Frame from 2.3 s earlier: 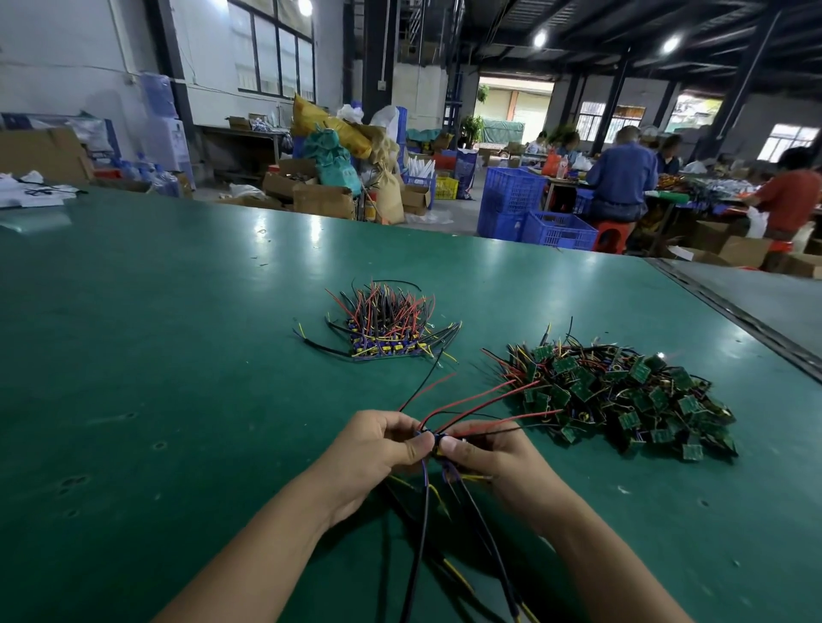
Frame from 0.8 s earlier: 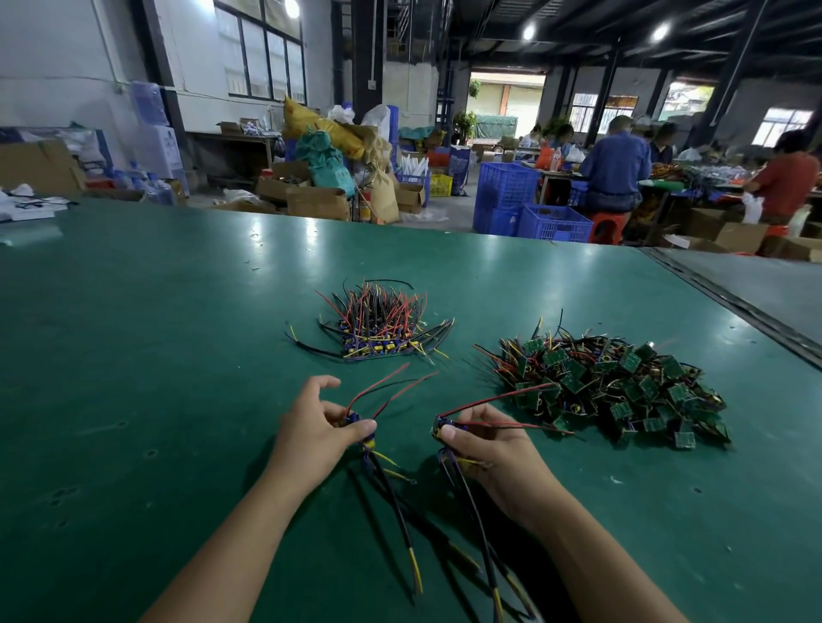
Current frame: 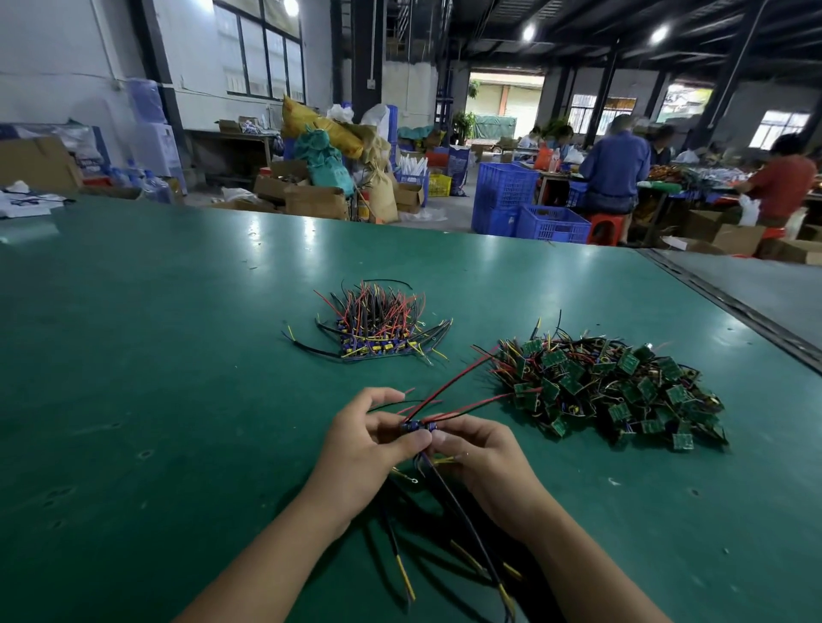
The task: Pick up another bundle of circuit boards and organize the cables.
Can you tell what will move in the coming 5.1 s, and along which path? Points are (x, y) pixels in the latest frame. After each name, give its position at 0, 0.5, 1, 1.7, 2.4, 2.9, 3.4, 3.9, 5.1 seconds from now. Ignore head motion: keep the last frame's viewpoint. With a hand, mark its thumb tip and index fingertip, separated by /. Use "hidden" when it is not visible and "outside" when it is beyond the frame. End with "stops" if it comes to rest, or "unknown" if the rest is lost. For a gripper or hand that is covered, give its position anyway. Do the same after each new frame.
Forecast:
small bundle of wired circuit boards: (421, 434) (422, 438) (418, 434) (422, 440) (411, 429) (367, 438) (373, 441) (400, 430) (385, 455)
left hand: (431, 440)/(408, 400) (439, 440)/(401, 387) (417, 423)/(384, 372) (419, 435)/(426, 416) (397, 408)/(400, 387) (335, 381)/(344, 379) (382, 435)/(349, 387) (405, 447)/(388, 401) (407, 394)/(419, 392)
right hand: (425, 438)/(415, 429) (424, 439)/(421, 434) (421, 430)/(413, 424) (426, 434)/(416, 425) (437, 430)/(432, 408) (422, 439)/(404, 429) (398, 442)/(422, 442) (410, 438)/(405, 420) (408, 429)/(393, 429)

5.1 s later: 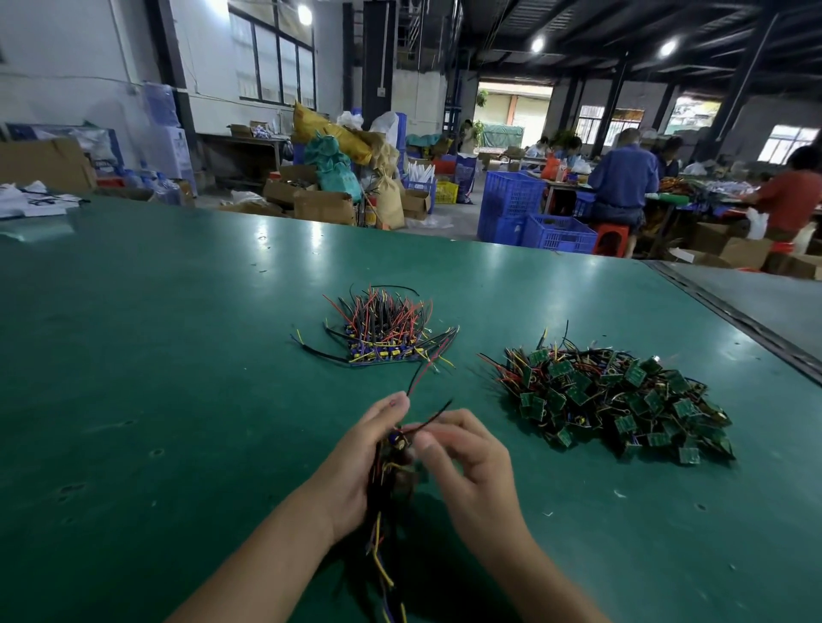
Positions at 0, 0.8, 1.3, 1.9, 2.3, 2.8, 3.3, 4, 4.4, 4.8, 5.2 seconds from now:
small bundle of wired circuit boards: (393, 460) (382, 442) (381, 439) (389, 435) (381, 442) (398, 438) (413, 454) (406, 443) (392, 431) (420, 445) (414, 439)
left hand: (416, 400)/(426, 399) (403, 430)/(401, 399) (397, 428)/(395, 398) (413, 437)/(413, 390) (402, 417)/(399, 388) (429, 419)/(415, 397) (442, 494)/(458, 458) (425, 486)/(437, 460) (429, 451)/(430, 414) (454, 474)/(473, 422) (448, 465)/(473, 418)
right hand: (417, 435)/(402, 434) (422, 448)/(430, 455) (415, 449)/(424, 462) (426, 419)/(417, 453) (496, 400)/(493, 410) (420, 431)/(404, 448) (432, 408)/(436, 390) (456, 402)/(453, 413) (469, 401)/(463, 408) (456, 409)/(438, 419) (446, 413)/(424, 411)

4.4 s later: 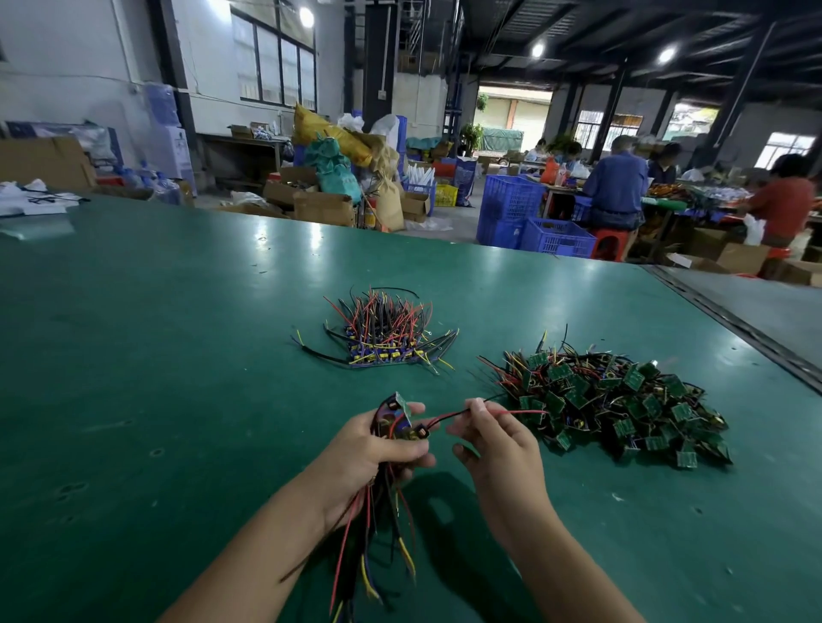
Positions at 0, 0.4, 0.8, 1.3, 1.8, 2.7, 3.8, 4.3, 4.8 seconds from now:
small bundle of wired circuit boards: (393, 433) (420, 447) (414, 441) (410, 440) (389, 416) (407, 425) (412, 421) (442, 468) (442, 422)
left hand: (430, 453)/(430, 416) (455, 476)/(473, 424) (449, 467)/(474, 421) (452, 455)/(441, 408) (416, 404)/(409, 382) (445, 423)/(406, 393) (419, 432)/(427, 449) (441, 483)/(430, 500) (426, 439)/(409, 383)
right hand: (469, 404)/(463, 411) (457, 411)/(439, 422) (447, 416)/(425, 413) (443, 422)/(470, 405) (424, 454)/(385, 420) (402, 483)/(386, 458) (402, 491)/(398, 448) (420, 461)/(425, 456) (449, 418)/(449, 410)

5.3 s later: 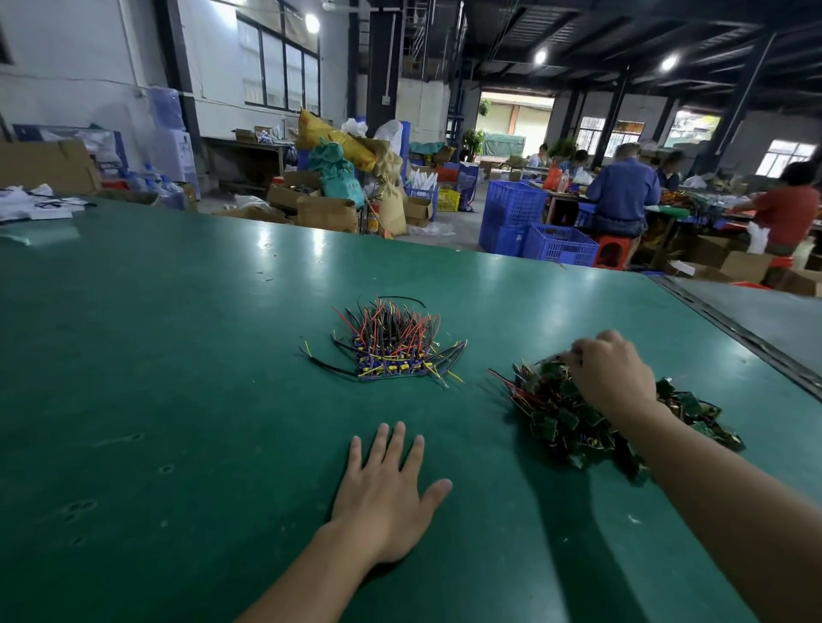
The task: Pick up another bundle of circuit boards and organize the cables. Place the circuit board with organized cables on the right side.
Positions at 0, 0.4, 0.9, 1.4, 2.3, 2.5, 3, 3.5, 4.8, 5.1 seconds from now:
circuit board panel with red and black wires: (392, 344) (392, 344) (392, 344) (392, 344) (406, 412) (401, 419) (399, 424) (397, 418) (414, 431) (408, 435)
left hand: (444, 478)/(416, 426) (445, 480)/(416, 428) (420, 462)/(414, 428) (402, 381)/(378, 346) (429, 451)/(420, 441) (328, 436)/(314, 446) (380, 438)/(373, 459) (352, 416)/(356, 428) (393, 465)/(399, 449) (410, 448)/(411, 433)
right hand: (568, 349)/(579, 355) (542, 369)/(561, 369) (426, 453)/(435, 421) (420, 459)/(430, 425) (455, 444)/(465, 432) (435, 451)/(453, 426) (432, 462)/(450, 417) (459, 440)/(463, 423) (464, 469)/(441, 417) (435, 430)/(428, 420)

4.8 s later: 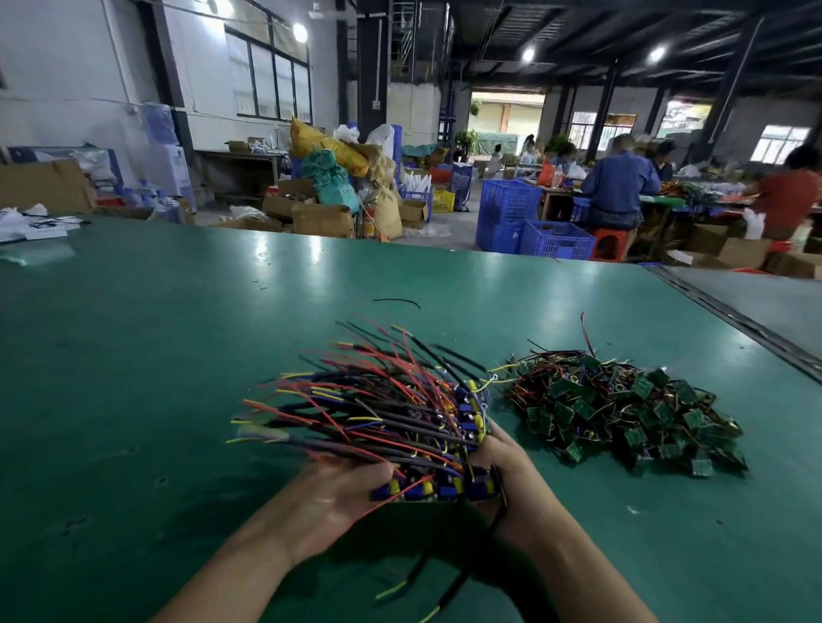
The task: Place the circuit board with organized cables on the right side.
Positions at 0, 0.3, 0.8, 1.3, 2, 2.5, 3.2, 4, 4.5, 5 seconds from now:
circuit board panel with red and black wires: (408, 430) (402, 435) (397, 445) (398, 447) (405, 440) (383, 423) (380, 422) (394, 428) (409, 442) (422, 444)
left hand: (388, 465)/(395, 449) (403, 447)/(405, 433) (392, 438)/(395, 426) (404, 455)/(413, 441) (416, 478)/(417, 439) (394, 483)/(398, 454) (405, 480)/(406, 445) (419, 493)/(418, 493) (429, 493)/(408, 527) (435, 505)/(427, 534)
right hand: (459, 466)/(435, 415) (427, 429)/(422, 419) (406, 448)/(404, 438) (419, 449)/(412, 442) (424, 443)/(415, 441) (404, 480)/(431, 396) (427, 447)/(440, 392) (428, 431)/(465, 395) (455, 418)/(491, 390) (485, 394)/(512, 404)

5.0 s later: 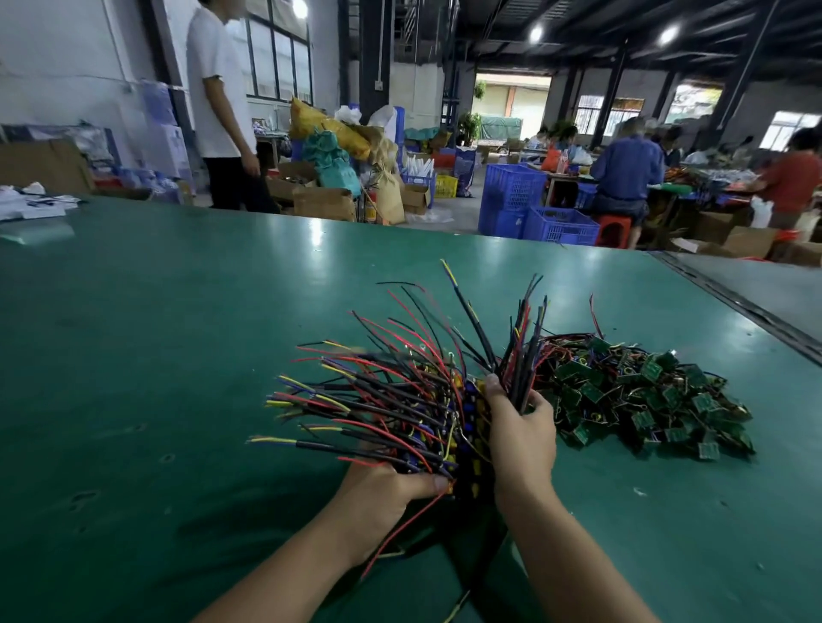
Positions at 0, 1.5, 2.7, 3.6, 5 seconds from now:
circuit board panel with red and black wires: (430, 424) (417, 440) (410, 433) (314, 431) (314, 431)
narrow circuit board strip with wires: hidden hidden hidden (452, 422) (451, 404)
left hand: (442, 484)/(436, 512) (429, 462)/(426, 439) (430, 468)/(424, 433) (289, 358)/(266, 348) (420, 431)/(422, 425)
right hand: (494, 375)/(520, 386) (441, 424)/(441, 416) (450, 412)/(430, 404) (466, 408)/(455, 399) (467, 404)/(465, 399)

